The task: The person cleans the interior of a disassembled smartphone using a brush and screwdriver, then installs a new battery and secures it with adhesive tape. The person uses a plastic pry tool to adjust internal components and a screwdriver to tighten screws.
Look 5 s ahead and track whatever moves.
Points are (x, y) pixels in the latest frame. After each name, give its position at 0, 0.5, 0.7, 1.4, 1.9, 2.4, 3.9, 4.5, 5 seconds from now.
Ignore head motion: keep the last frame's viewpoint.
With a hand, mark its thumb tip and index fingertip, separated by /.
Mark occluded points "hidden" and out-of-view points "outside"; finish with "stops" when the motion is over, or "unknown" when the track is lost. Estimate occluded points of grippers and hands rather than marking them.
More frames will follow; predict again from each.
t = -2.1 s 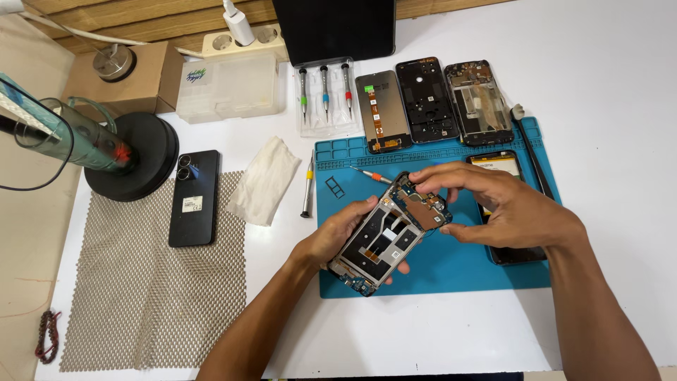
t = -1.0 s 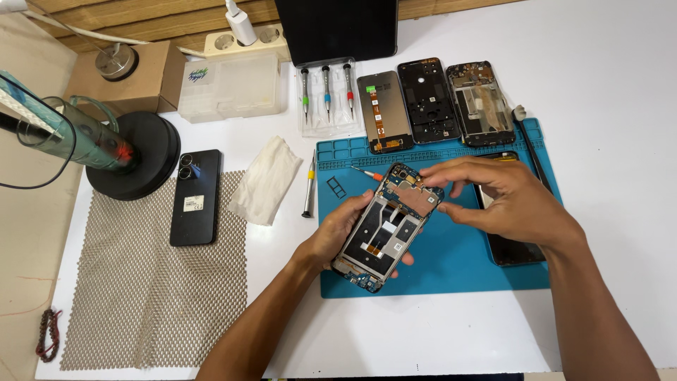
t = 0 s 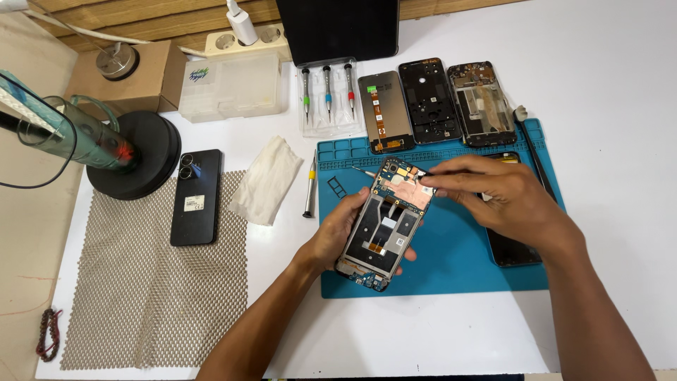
black brush with white bristles: (536, 159) (536, 159) (536, 159) (532, 160) (465, 160) (460, 186) (444, 239) (467, 192) (456, 207)
left hand: (365, 189)/(413, 210) (364, 188)/(416, 197) (364, 187)/(417, 194) (343, 181)/(407, 186) (366, 183)/(409, 190) (367, 181)/(398, 203) (367, 182)/(392, 205) (374, 188)/(397, 209) (357, 179)/(403, 181)
right hand: (447, 200)/(426, 182) (421, 192)/(420, 163) (419, 193)/(422, 162) (529, 162)/(540, 154) (462, 169)/(459, 149) (456, 194)/(444, 177) (447, 244)/(430, 229) (462, 198)/(457, 180) (458, 214)/(453, 200)

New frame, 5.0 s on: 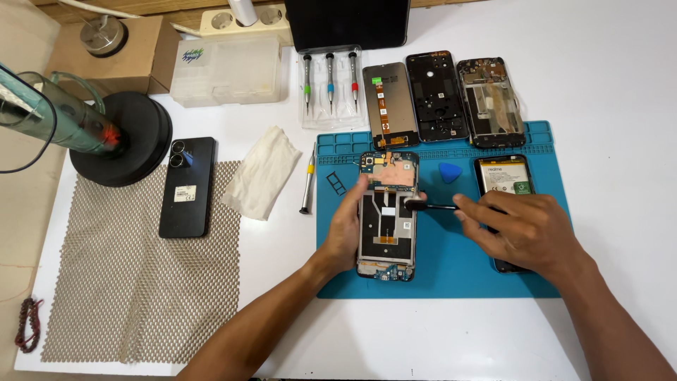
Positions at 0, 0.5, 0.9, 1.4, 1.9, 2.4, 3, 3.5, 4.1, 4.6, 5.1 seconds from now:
open smartphone chassis with copper shield: (387, 217) (398, 229) (394, 225) (399, 228) (397, 227) (399, 231) (401, 233) (400, 234) (401, 234) (403, 232) (393, 225)
black brush with white bristles: (465, 208) (478, 188) (454, 213) (474, 189) (455, 215) (468, 196) (470, 195) (442, 223) (446, 213) (453, 199) (447, 217)
left hand: (364, 176)/(410, 180) (371, 178)/(431, 196) (365, 176)/(424, 192) (370, 180)/(429, 197) (363, 179)/(425, 192) (368, 183)/(431, 199) (373, 184)/(432, 202) (368, 184)/(430, 201) (364, 186)/(422, 190) (364, 192)/(426, 190) (375, 200)/(421, 207)
right hand: (465, 216)/(461, 201) (474, 198)/(472, 181) (452, 225)/(444, 205) (466, 198)/(464, 177) (453, 227)/(444, 205) (460, 204)/(458, 187) (464, 202)/(465, 185) (439, 238)/(434, 217) (447, 223)/(439, 199) (448, 211)/(447, 189) (443, 226)/(438, 206)

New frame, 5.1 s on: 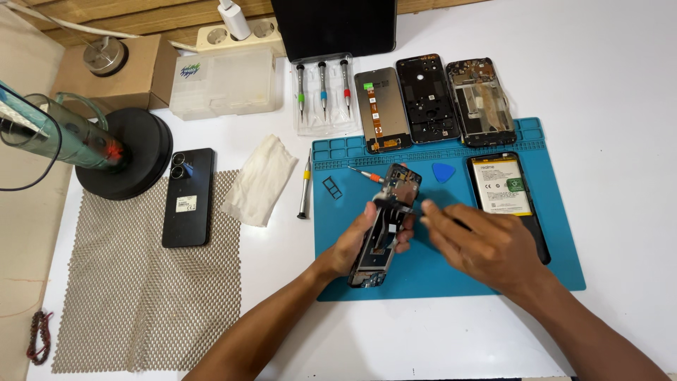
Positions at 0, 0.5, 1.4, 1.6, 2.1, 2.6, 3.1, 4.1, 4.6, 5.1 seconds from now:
black brush with white bristles: (436, 217) (453, 193) (453, 192) (438, 208) (436, 213) (435, 215) (440, 202) (455, 193) (440, 217) (456, 193)
left hand: (365, 203)/(411, 208) (365, 195)/(418, 209) (357, 195)/(417, 215) (356, 193)/(416, 212) (351, 191)/(417, 205) (355, 192)/(413, 203) (356, 190)/(420, 202) (353, 188)/(423, 200) (352, 186)/(423, 200) (364, 186)/(422, 190)
right hand: (433, 227)/(427, 206) (445, 201)/(446, 182) (445, 202)/(445, 180) (440, 223)/(430, 198) (433, 225)/(429, 205) (430, 226)/(427, 203) (438, 210)/(435, 189) (447, 200)/(446, 182) (436, 228)/(429, 207) (451, 202)/(452, 185)

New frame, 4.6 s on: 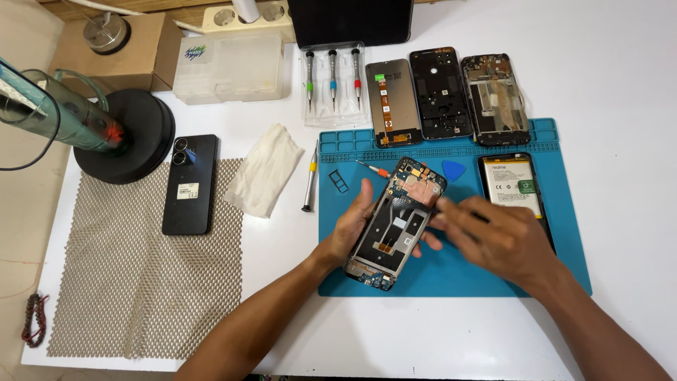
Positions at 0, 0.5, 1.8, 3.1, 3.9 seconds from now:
black brush with white bristles: (450, 215) (468, 192) (462, 206) stops
left hand: (362, 180)/(433, 198) (375, 181)/(432, 187) (377, 181)/(432, 189) (378, 182)/(432, 190) (374, 186)/(430, 190)
right hand: (445, 226)/(439, 205) (462, 200)/(463, 184) (455, 216)/(454, 199) (450, 216)/(446, 197) (454, 217)/(452, 200)

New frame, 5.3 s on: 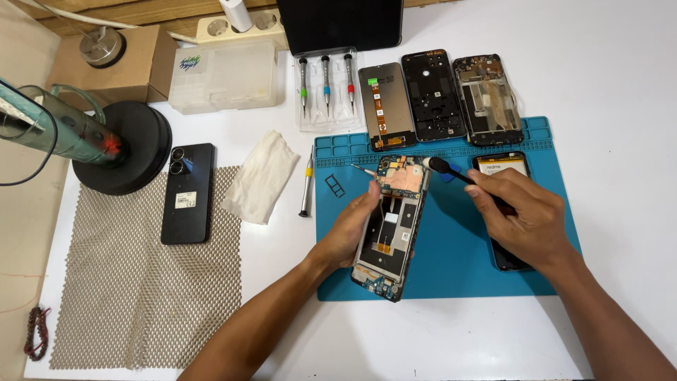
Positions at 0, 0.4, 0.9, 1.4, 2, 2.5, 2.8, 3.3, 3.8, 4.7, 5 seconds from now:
open smartphone chassis with copper shield: (390, 228) (383, 235) (379, 236) (368, 220) (377, 224) (367, 211) (354, 174) (358, 173) (362, 174) (366, 177) (367, 177)
black brush with white bristles: (480, 187) (460, 223) (470, 201) (428, 254) (449, 213) (437, 251) (466, 211) (459, 212) (443, 232) (444, 232) (449, 222)
left hand: (374, 185)/(407, 201) (385, 185)/(403, 212) (384, 188)/(397, 221) (366, 171)/(385, 201) (376, 177)/(392, 203) (356, 167)/(378, 194) (319, 142)/(354, 147) (319, 144)/(349, 140) (326, 147)/(352, 141) (341, 148)/(369, 149) (342, 150)/(369, 150)
right hand: (468, 190)/(470, 178) (452, 227)/(449, 214) (455, 205)/(456, 192) (422, 261)/(416, 245) (439, 219)/(438, 204) (430, 261)/(426, 245) (450, 220)/(453, 207) (444, 212)/(451, 205) (427, 234)/(431, 224) (434, 236)/(433, 221) (440, 226)/(442, 211)

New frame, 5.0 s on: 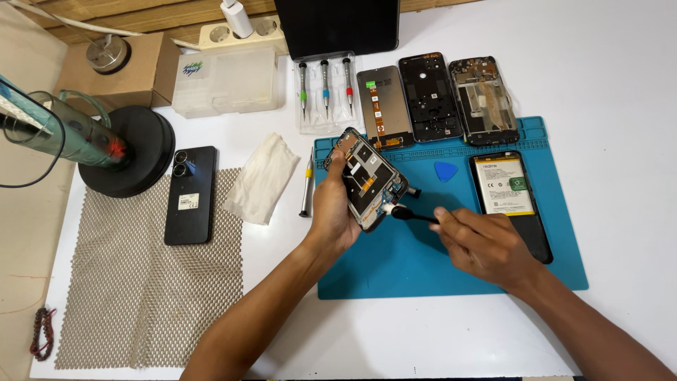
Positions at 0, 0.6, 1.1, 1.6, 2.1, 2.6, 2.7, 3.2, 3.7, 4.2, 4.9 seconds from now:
open smartphone chassis with copper shield: (364, 180) (361, 178) (362, 177) (358, 177) (356, 175) (344, 168) (344, 168) (338, 165) (339, 163) (349, 167) (366, 178)
black brush with white bristles: (445, 223) (440, 228) (445, 222) (439, 225) (442, 222) (455, 208) (453, 211) (453, 211) (450, 204) stops
silver screwdriver with orange band: (409, 190) (409, 190) (409, 190) (409, 190) (409, 190) (409, 190) (409, 190) (409, 190) (393, 184) (444, 201) (462, 239)
left hand: (339, 153)/(365, 153) (333, 151)/(358, 150) (336, 154)/(359, 149) (331, 154)/(354, 149) (325, 151)/(347, 141) (314, 145)/(340, 144) (314, 144)/(339, 143) (308, 141)/(331, 137) (313, 139)/(338, 138) (321, 142)/(342, 127) (335, 156)/(364, 154)
right hand: (436, 228)/(437, 212) (430, 232)/(431, 216) (435, 226)/(434, 215) (430, 230)/(431, 214) (437, 226)/(443, 220) (443, 210)/(449, 191) (441, 214)/(448, 195) (438, 216)/(448, 198) (412, 200)/(416, 185) (442, 199)/(448, 186) (446, 248)/(449, 230)

